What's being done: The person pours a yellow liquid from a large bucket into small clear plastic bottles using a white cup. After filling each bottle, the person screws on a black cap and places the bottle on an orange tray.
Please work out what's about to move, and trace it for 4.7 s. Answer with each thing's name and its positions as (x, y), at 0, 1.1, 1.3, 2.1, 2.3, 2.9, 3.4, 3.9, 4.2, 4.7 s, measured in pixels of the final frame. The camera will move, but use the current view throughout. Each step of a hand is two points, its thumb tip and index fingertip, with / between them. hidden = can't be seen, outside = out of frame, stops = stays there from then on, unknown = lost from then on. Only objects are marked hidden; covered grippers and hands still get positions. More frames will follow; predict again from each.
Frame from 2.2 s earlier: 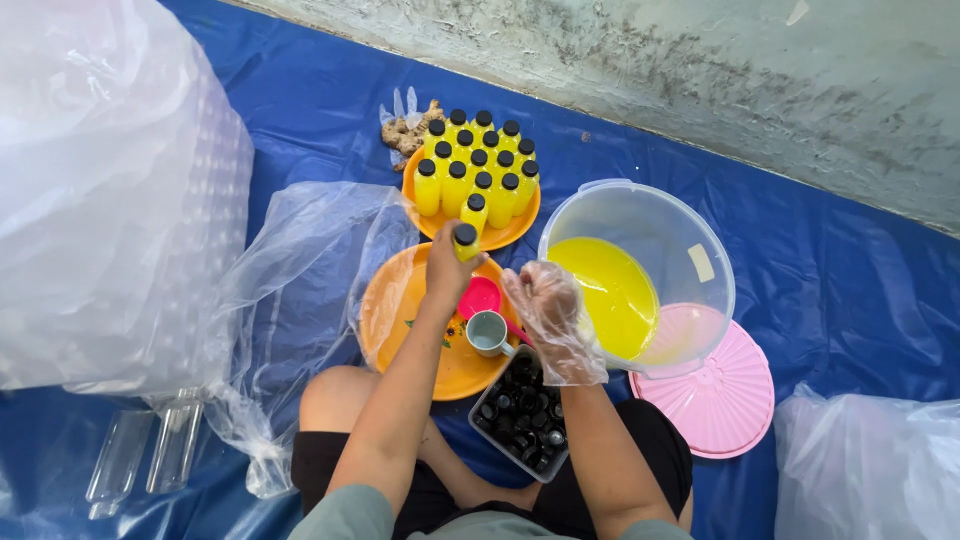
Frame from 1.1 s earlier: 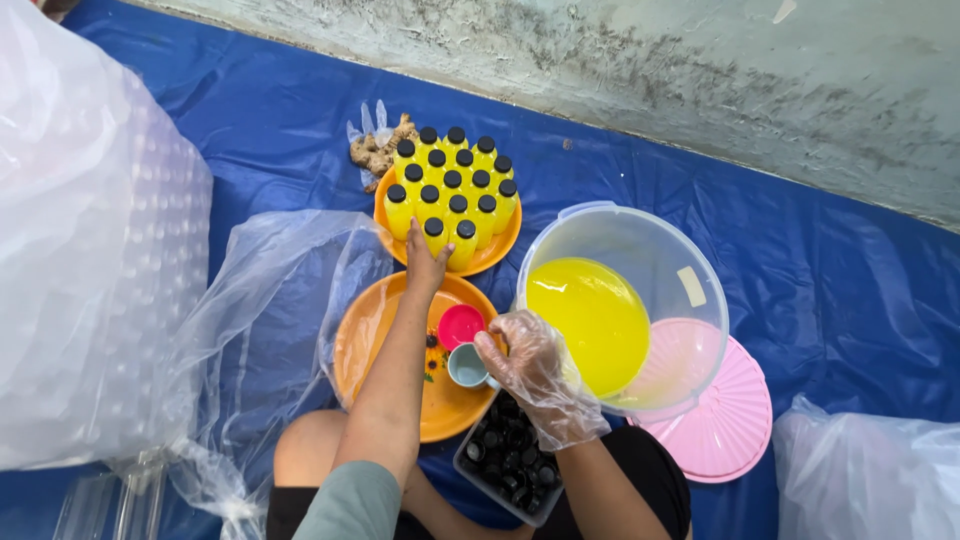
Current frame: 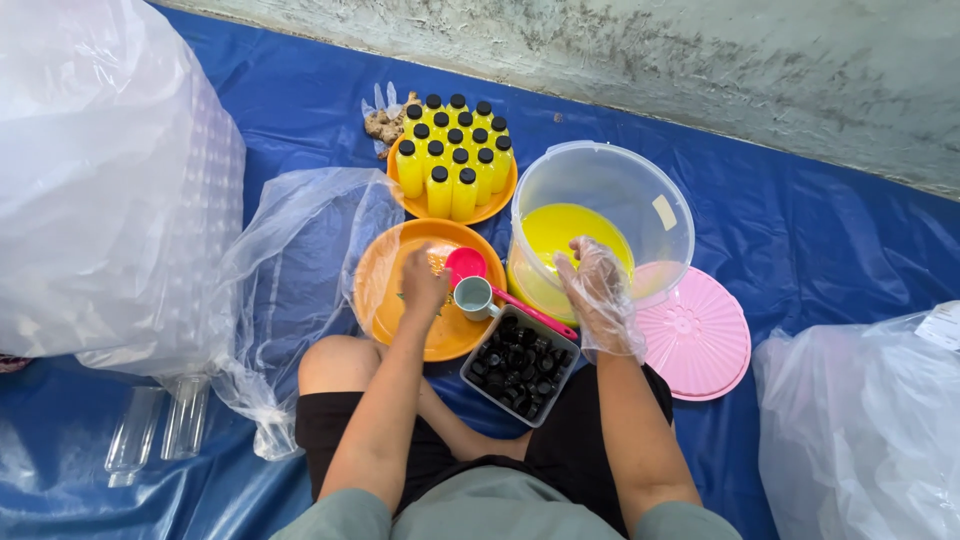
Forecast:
clear plastic bottle: hidden (328, 258) (328, 258) (328, 258) (328, 258) (337, 250) (415, 247) (439, 274) (428, 272) (427, 290)
left hand: (448, 270)/(429, 243) (347, 303)/(335, 322) (345, 292)/(333, 317) (333, 264)/(319, 241) (341, 270)/(326, 248) (355, 263)/(322, 237) (449, 249)/(414, 226) (469, 281)/(432, 254) (459, 277)/(419, 252) (456, 295)/(420, 267)
right hand: (555, 257)/(569, 248) (553, 285)/(560, 280) (554, 278)/(562, 275) (567, 272)/(575, 267) (567, 272)/(574, 268) (565, 273)/(573, 270) (513, 308)/(517, 298) (536, 323)/(538, 330) (549, 317)/(548, 326) (544, 319)/(544, 321)

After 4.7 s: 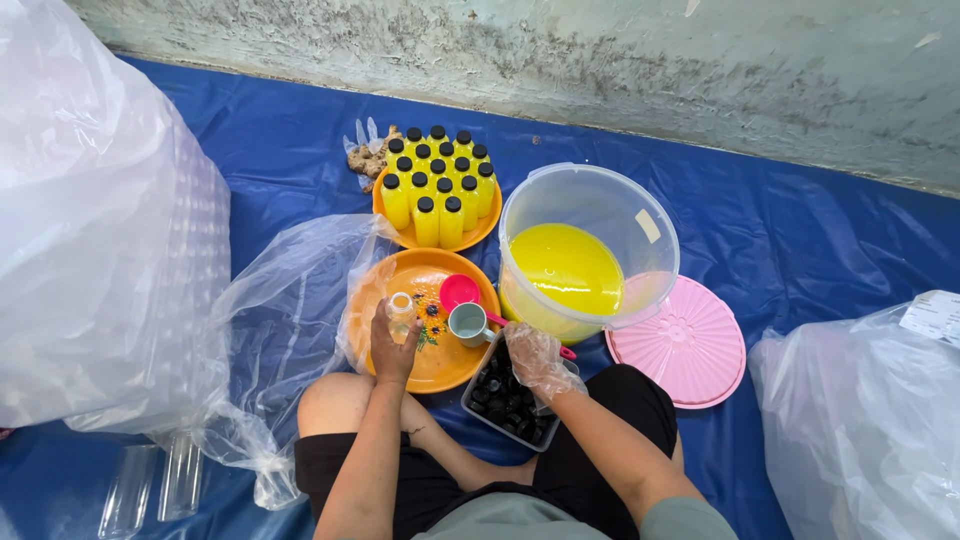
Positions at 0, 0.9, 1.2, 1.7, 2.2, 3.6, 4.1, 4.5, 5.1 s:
clear plastic bottle: (399, 316) (402, 320) (402, 318) (405, 325) (405, 304) (459, 277) (465, 272) stops
white cup: (468, 321) (468, 321) (468, 321) (457, 326) (516, 219) (554, 240) (534, 249) (531, 249) (526, 261)
left hand: (423, 321)/(385, 297) (426, 325)/(389, 299) (426, 324)/(388, 299) (428, 331)/(391, 304) (435, 309)/(391, 285) (476, 290)/(446, 263) (480, 294)/(451, 265) stops
right hand: (515, 335)/(515, 337) (542, 349)/(545, 344) (540, 345)/(544, 348) (468, 340)/(486, 338) (527, 242)/(530, 251) (573, 251)/(573, 261) (552, 261)/(555, 266) (550, 258)/(554, 263) (546, 270)/(550, 284)

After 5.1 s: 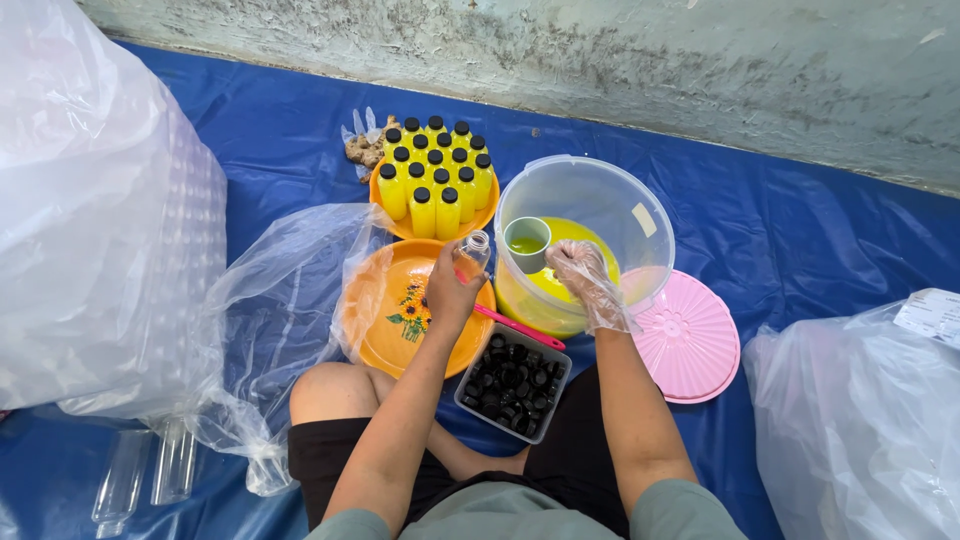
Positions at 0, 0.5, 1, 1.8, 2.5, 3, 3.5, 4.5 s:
white cup: (526, 241) (525, 239) (526, 236) (532, 231) (526, 237) (525, 235) (523, 228) (515, 221)

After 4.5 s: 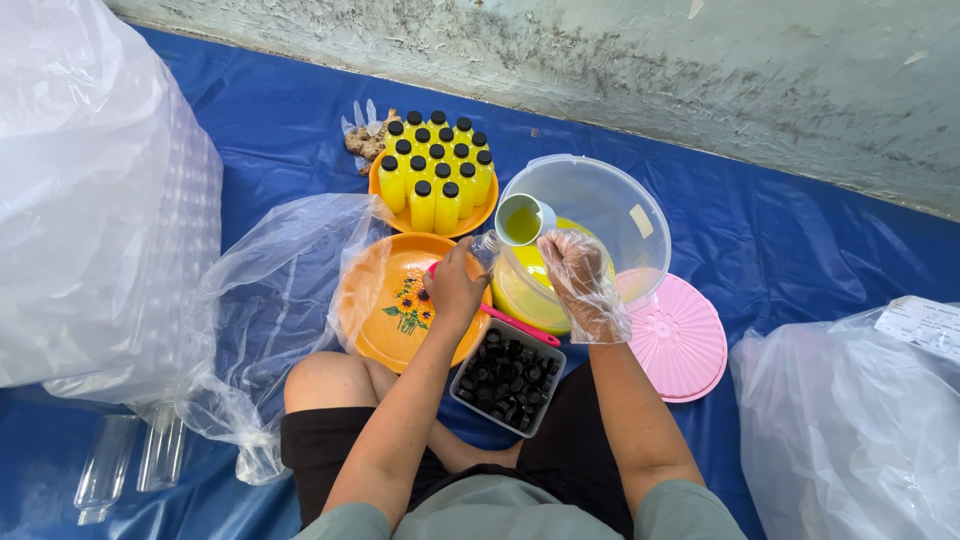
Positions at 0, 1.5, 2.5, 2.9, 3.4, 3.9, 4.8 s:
white cup: (523, 219) (515, 208) (510, 203) (510, 200) (510, 197) (511, 194) (514, 184)
right hand: (541, 239)/(545, 258) (527, 236)/(535, 242) (528, 232)/(535, 238) (525, 233)/(534, 240) (523, 229)/(532, 235) (522, 220)/(534, 229) (532, 217)/(543, 228)

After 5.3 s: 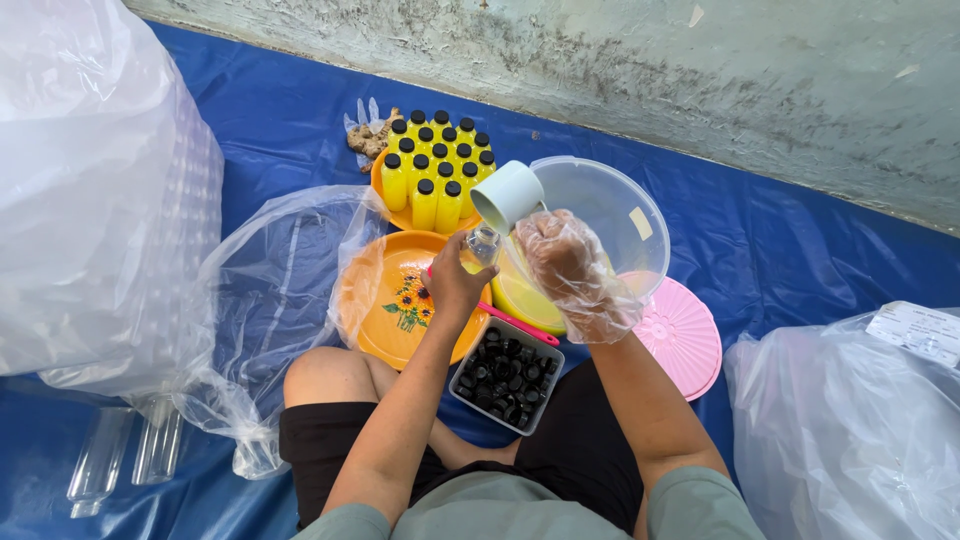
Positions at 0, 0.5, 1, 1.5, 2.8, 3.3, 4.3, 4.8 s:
white cup: (507, 195) (558, 216) (567, 274) (553, 250) (554, 234) (555, 234) (554, 232) (541, 235)
right hand: (532, 225)/(541, 237) (565, 228)/(573, 243) (560, 262)/(551, 258) (567, 261)/(573, 272) (565, 256)/(569, 270) stops

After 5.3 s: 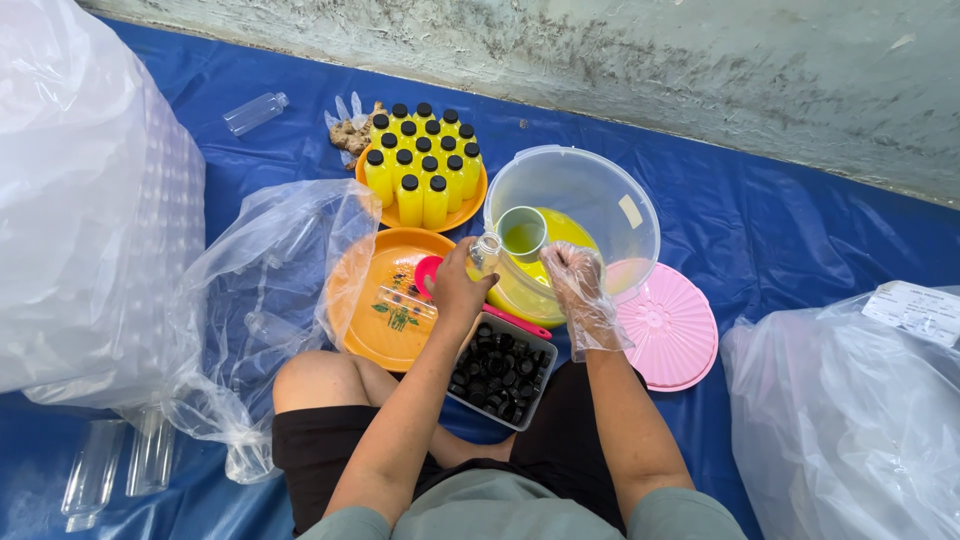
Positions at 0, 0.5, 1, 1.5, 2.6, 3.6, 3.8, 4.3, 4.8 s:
white cup: (522, 233) (518, 212) (514, 210) (513, 209) (508, 205) (507, 194) stops
right hand: (543, 250)/(546, 269) (538, 235)/(540, 245) (533, 235)/(538, 249) (533, 241)/(539, 252) (524, 238)/(532, 247) (522, 229)/(527, 226) stops

